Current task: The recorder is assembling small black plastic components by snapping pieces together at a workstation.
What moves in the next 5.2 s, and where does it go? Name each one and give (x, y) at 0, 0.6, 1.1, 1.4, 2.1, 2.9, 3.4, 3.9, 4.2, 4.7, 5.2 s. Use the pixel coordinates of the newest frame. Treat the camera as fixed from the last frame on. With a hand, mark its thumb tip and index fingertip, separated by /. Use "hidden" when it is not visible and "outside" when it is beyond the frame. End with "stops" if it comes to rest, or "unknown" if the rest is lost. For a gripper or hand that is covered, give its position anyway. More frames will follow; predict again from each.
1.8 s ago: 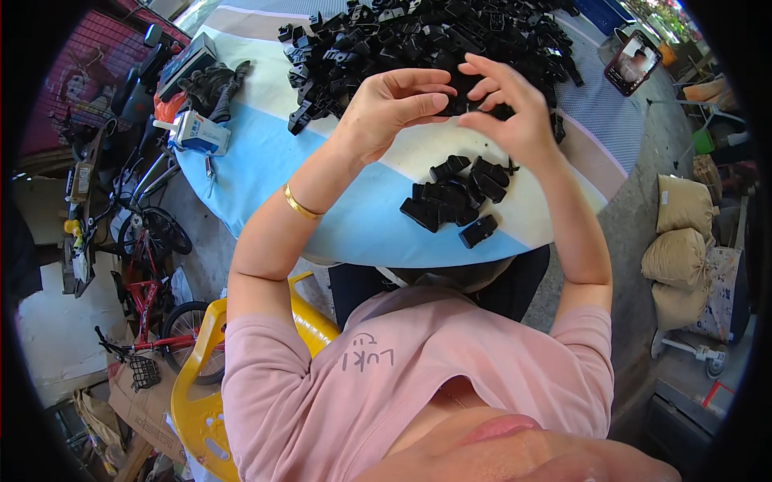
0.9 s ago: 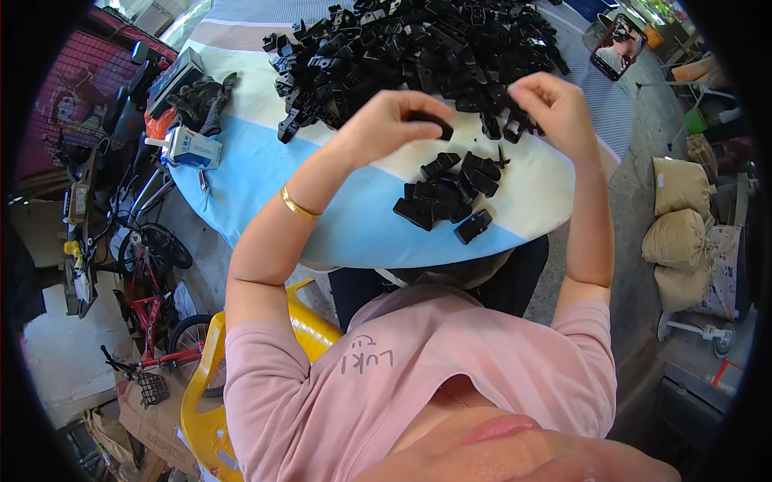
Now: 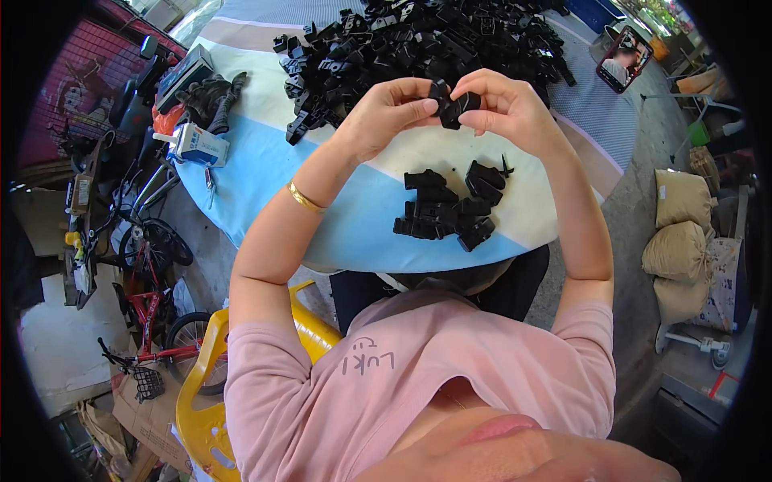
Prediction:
black plastic clip: (440, 99) (452, 110) (448, 107) (451, 163) (449, 180) stops
black plastic clip: hidden hidden hidden hidden (453, 105) (446, 100) (462, 123) (453, 163) stops
black plastic clip half: hidden hidden hidden (534, 94) (478, 86) hidden hidden hidden hidden hidden hidden
black plastic clip: hidden hidden hidden hidden hidden hidden hidden (523, 113) (478, 94) (446, 74) (439, 101)
left hand: (434, 100)/(442, 91) (443, 107)/(453, 102) (450, 133)/(449, 113) (449, 172)/(456, 152) (457, 120)/(458, 97) (450, 111)/(447, 88) (456, 123)/(460, 107) (463, 146)/(460, 133) (461, 110)/(457, 94) (429, 72)/(439, 65) (428, 74)/(441, 98)
right hand: (465, 120)/(455, 96) (471, 109)/(459, 82) (454, 120)/(447, 91) (530, 98)/(524, 73) (491, 82)/(473, 62) (463, 97)/(454, 81) (487, 106)/(478, 94) (538, 126)/(519, 97) (479, 108)/(478, 79) (460, 85)/(456, 61) (463, 105)/(453, 84)

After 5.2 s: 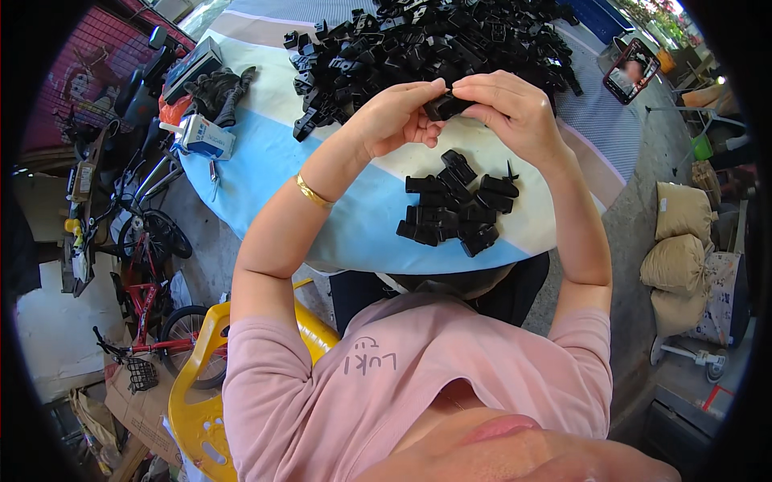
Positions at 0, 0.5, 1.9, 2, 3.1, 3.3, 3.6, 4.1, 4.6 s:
black plastic clip: (448, 105) (449, 112) (466, 175) (466, 175) (466, 175) (466, 175) (466, 175) hidden hidden
black plastic clip: hidden hidden (462, 119) (463, 118) (456, 91) (445, 100) (435, 112) (444, 154) (444, 154)
black plastic clip half: hidden hidden hidden hidden hidden hidden (536, 110) (526, 123) (508, 118)
left hand: (437, 78)/(449, 102) (455, 118)/(451, 118) (454, 126)/(460, 112) (453, 124)/(458, 109) (443, 96)/(448, 74) (444, 93)/(451, 81) (447, 129)/(450, 92) (468, 121)/(472, 99) (448, 116)/(455, 99)
right hand: (470, 109)/(462, 89) (461, 121)/(452, 80) (482, 89)/(475, 66) (477, 91)/(470, 69) (463, 99)/(469, 70) (445, 112)/(458, 70) (529, 87)/(533, 78) (522, 128)/(533, 113) (506, 124)/(511, 101)

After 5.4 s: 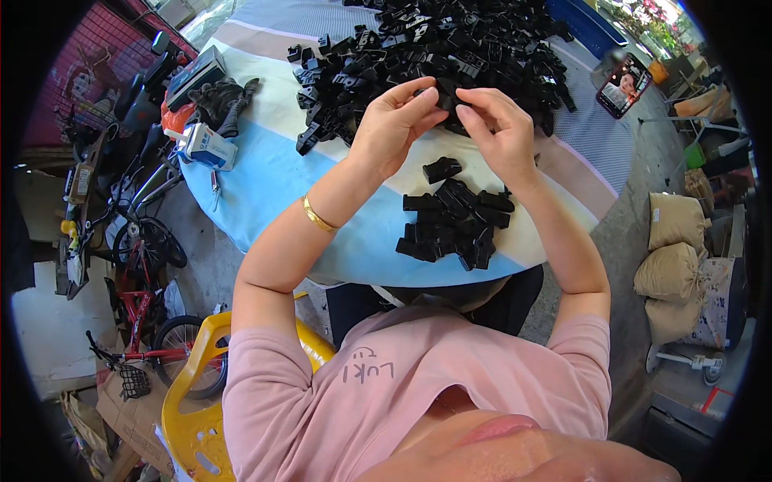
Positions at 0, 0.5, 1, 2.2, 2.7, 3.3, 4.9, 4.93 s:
black plastic clip: (444, 99) (448, 105) (451, 112) (424, 189) (424, 189) (424, 189) hidden hidden
black plastic clip: hidden hidden hidden (509, 132) (457, 100) (443, 110) hidden hidden
left hand: (434, 98)/(432, 81) (443, 109)/(428, 68) (445, 110)/(435, 79) (458, 138)/(461, 128) (447, 109)/(447, 85) (460, 120)/(453, 95) (441, 101)/(455, 104) (442, 102)/(456, 101)
right hand: (462, 110)/(460, 90) (464, 118)/(468, 85) (450, 126)/(458, 96) (501, 134)/(505, 121) (466, 112)/(470, 92) (454, 131)/(465, 118) (476, 102)/(473, 68) (473, 102)/(473, 74)

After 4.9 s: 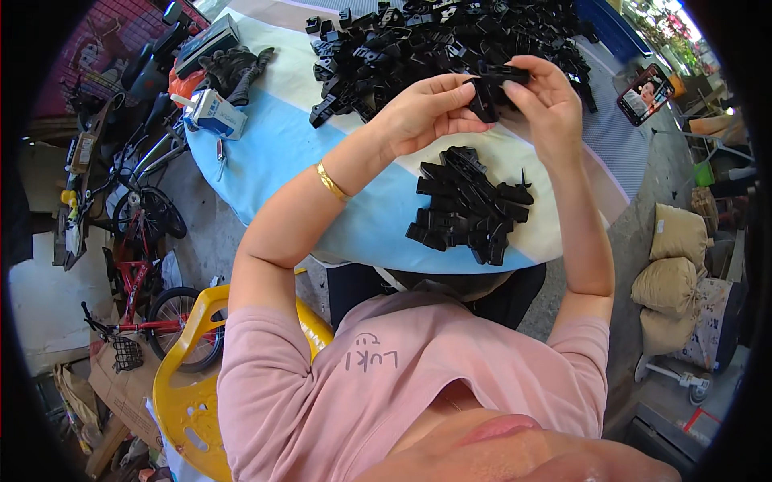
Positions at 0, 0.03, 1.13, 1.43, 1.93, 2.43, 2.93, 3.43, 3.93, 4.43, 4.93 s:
black plastic clip: (481, 100) (484, 98) (455, 120) (451, 128) (443, 141) stops
black plastic clip: hidden hidden hidden hidden hidden (466, 82) (464, 83) (492, 152) stops
black plastic clip: hidden hidden hidden hidden hidden hidden hidden hidden (445, 83) (471, 95) (462, 91)
left hand: (468, 85)/(482, 89) (469, 85)/(483, 86) (469, 124)/(465, 107) (466, 149)/(458, 143) (428, 111)/(423, 94) (459, 93)/(456, 69) (466, 88)/(462, 67) (411, 121)/(391, 105) (448, 99)/(454, 88) (460, 109)/(468, 81) (462, 92)/(462, 81)
right hand: (504, 90)/(504, 55) (501, 89)/(504, 61) (514, 90)/(515, 81) (489, 125)/(494, 113) (488, 114)/(493, 108) (472, 102)/(477, 75) (462, 101)/(474, 77) (496, 142)/(494, 128) (483, 97)/(478, 86) (486, 100)/(482, 97) (477, 97)/(478, 90)

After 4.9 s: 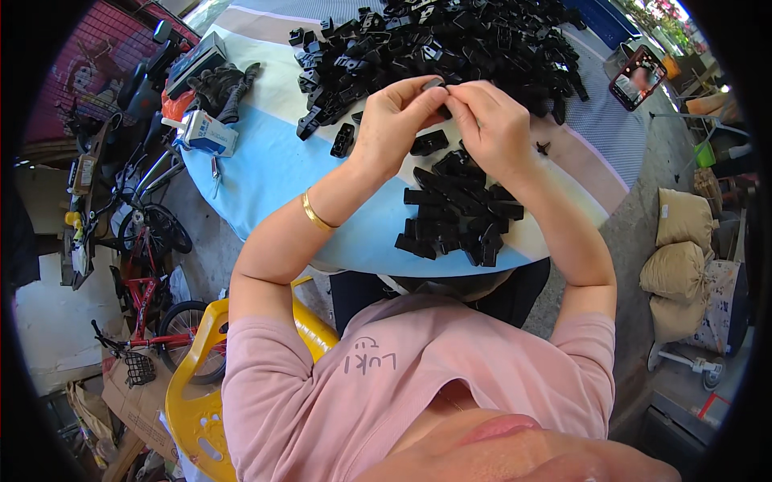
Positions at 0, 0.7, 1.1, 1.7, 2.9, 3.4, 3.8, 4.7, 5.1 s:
black plastic clip: (439, 92) (459, 170) (459, 170) (459, 170) hidden hidden hidden hidden hidden
black plastic clip: hidden hidden (428, 90) (437, 82) (484, 160) stops
black plastic clip: hidden hidden hidden hidden hidden (447, 67) (443, 79) (439, 102) (450, 196)
left hand: (440, 92)/(441, 81) (405, 130)/(389, 109) (426, 104)/(427, 87) (431, 92)/(429, 77) (438, 95)/(451, 72) (434, 66)/(443, 68) (427, 73)/(434, 71) (451, 121)/(450, 113) (459, 195)/(453, 145)
right hand: (456, 96)/(456, 88) (459, 69)/(451, 43) (456, 89)/(441, 61) (453, 96)/(450, 62) (520, 58)/(523, 43) (476, 71)/(469, 48) (462, 91)/(456, 65) (482, 82)/(485, 46) (482, 69)/(488, 53)

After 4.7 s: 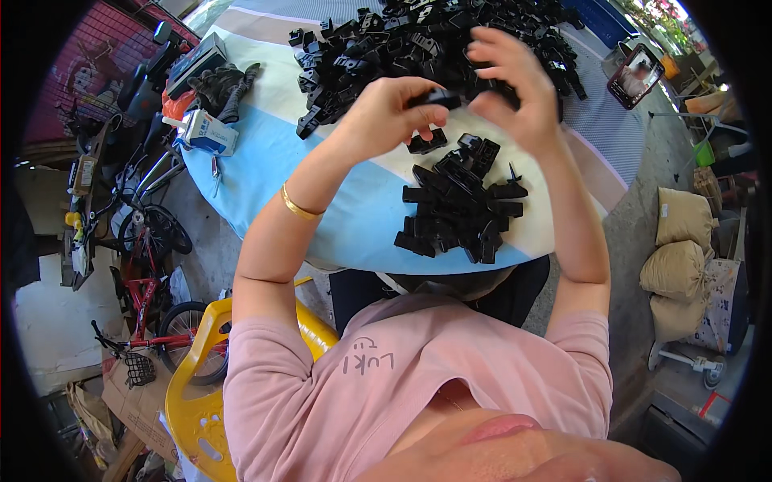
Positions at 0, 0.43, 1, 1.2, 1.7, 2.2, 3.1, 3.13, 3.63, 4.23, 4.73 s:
black plastic clip: (435, 100) (447, 192) stops
black plastic clip: hidden hidden (429, 75) (446, 74) (449, 81) (428, 80) (430, 73) (431, 74) (425, 138) stops
black plastic clip half: hidden (483, 72) (478, 55) (473, 73) (458, 85) hidden hidden hidden hidden hidden hidden
black plastic clip: hidden hidden hidden hidden hidden hidden (466, 62) (460, 64) (471, 57) (442, 93) (443, 92)
left hand: (447, 119)/(447, 111) (456, 191)/(450, 142) (434, 87)/(428, 70) (449, 83)/(444, 65) (442, 96)/(438, 73) (435, 87)/(432, 65) (437, 77)/(420, 66) (436, 77)/(421, 66) (432, 94)/(423, 56) (427, 69)/(447, 85) (446, 101)/(448, 93)
right hand: (478, 80)/(481, 44) (478, 68)/(484, 53) (489, 66)/(484, 39) (483, 73)/(474, 45) (468, 81)/(455, 62) (461, 80)/(446, 64) (472, 71)/(467, 48) (466, 75)/(460, 50) (467, 70)/(471, 47) (455, 102)/(446, 67) (450, 104)/(451, 60)

